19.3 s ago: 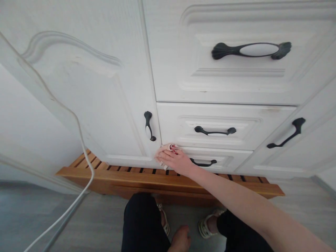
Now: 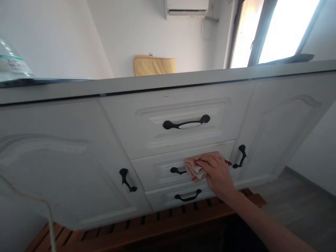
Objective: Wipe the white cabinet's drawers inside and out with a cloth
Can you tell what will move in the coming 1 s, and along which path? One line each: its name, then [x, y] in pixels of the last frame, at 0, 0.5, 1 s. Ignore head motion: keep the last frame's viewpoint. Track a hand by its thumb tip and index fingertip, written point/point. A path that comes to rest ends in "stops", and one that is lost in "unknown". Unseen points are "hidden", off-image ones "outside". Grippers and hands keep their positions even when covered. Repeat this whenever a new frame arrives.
pink cloth: [201, 166] [210, 176] [155, 201]
right hand: [204, 169]/[193, 163] [218, 184]/[210, 174] [152, 204]/[146, 199]

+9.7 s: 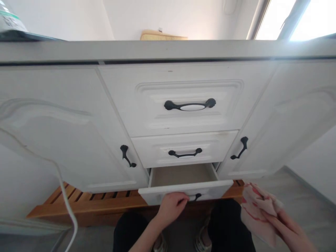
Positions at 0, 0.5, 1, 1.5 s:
pink cloth: [259, 212] [214, 169] [139, 178] [147, 179]
white drawer with black handle: [187, 193] [183, 177] stops
left hand: [186, 201]/[191, 202] [175, 195]/[181, 186] [130, 227]/[128, 218] [132, 227]/[131, 217]
right hand: [260, 207]/[255, 196] [219, 176]/[213, 166] [142, 181]/[136, 176] [146, 181]/[144, 179]

